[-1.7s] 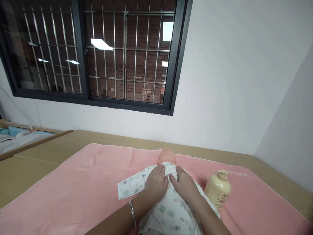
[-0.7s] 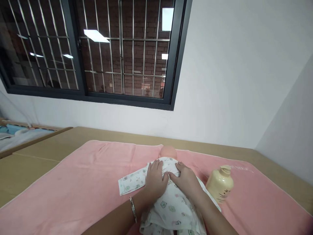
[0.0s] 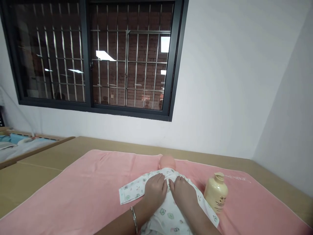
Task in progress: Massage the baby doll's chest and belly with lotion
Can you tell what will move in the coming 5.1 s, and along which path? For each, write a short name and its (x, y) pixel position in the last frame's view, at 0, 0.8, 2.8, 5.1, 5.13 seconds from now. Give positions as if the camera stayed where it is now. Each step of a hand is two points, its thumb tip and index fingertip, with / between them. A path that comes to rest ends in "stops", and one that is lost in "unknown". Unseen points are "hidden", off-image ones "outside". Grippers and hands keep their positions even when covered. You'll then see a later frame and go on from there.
left hand: (163, 180)/(166, 176) (164, 180)/(164, 171) (195, 166)/(209, 174) (161, 167)/(174, 169) (160, 166)/(174, 168)
right hand: (172, 178)/(176, 182) (171, 178)/(172, 172) (214, 174)/(214, 173) (152, 220)/(156, 183) (150, 218)/(153, 184)

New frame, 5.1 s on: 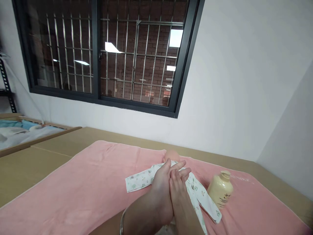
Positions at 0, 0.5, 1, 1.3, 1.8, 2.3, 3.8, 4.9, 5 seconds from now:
left hand: (170, 160)/(183, 163) (171, 165)/(183, 161) (167, 156)/(169, 153) (165, 163)/(167, 160) (165, 165)/(167, 160) (171, 168)/(174, 163) (171, 172)/(167, 164) (171, 171)/(169, 164) (172, 172)/(172, 165)
right hand: (161, 206)/(164, 176) (169, 198)/(166, 183) (173, 170)/(172, 160) (174, 173)/(177, 166) (171, 179)/(166, 167) (172, 177)/(164, 169) (176, 172)/(177, 167) stops

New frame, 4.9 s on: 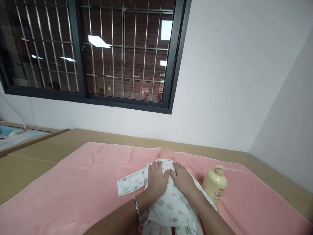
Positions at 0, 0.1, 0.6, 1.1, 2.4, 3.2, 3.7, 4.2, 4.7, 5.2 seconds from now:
left hand: (165, 169)/(163, 161) (165, 169)/(165, 163) (165, 169)/(163, 163) (166, 169)/(164, 164) (165, 171)/(170, 170) (164, 170)/(162, 162) (164, 171)/(160, 161) (165, 172)/(165, 164) stops

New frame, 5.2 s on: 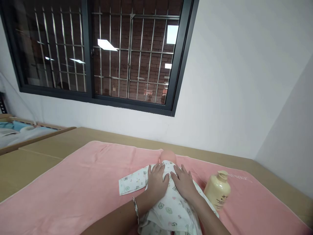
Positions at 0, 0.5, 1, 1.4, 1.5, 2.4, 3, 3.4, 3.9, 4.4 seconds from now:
left hand: (166, 173)/(166, 165) (165, 172)/(161, 163) (166, 173)/(163, 164) (165, 173)/(166, 166) (165, 173)/(163, 165) (164, 173)/(167, 165) (165, 173)/(161, 162) (163, 174)/(157, 158) stops

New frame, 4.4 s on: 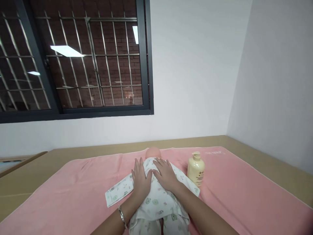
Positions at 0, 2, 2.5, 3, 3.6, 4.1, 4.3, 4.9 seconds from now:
left hand: (149, 169)/(142, 158) (154, 168)/(152, 164) (139, 150)/(157, 150) (141, 157)/(158, 156) (147, 160)/(150, 159) (146, 162)/(150, 160) (147, 162)/(150, 161) (149, 167)/(151, 161)
right hand: (154, 169)/(153, 162) (134, 199)/(131, 171) (133, 201)/(125, 183) (144, 183)/(140, 159) (154, 167)/(156, 160) (156, 167)/(158, 159) (152, 169)/(150, 161) (158, 164)/(159, 159)

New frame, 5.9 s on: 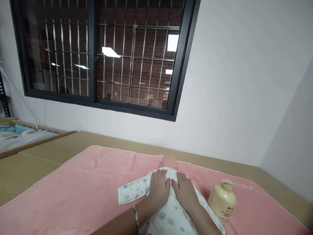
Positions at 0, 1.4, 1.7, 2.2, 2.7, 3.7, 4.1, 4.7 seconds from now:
baby doll in white patterned pajamas: (170, 200) (170, 201) (171, 202) (171, 202) (171, 200) (170, 203) (170, 203) (169, 207)
right hand: (174, 179)/(176, 173) (176, 181)/(175, 179) (176, 181)/(177, 174) (176, 181)/(177, 176) (176, 180)/(175, 172) (175, 181)/(172, 178) (175, 180)/(172, 175) (174, 180)/(174, 172)

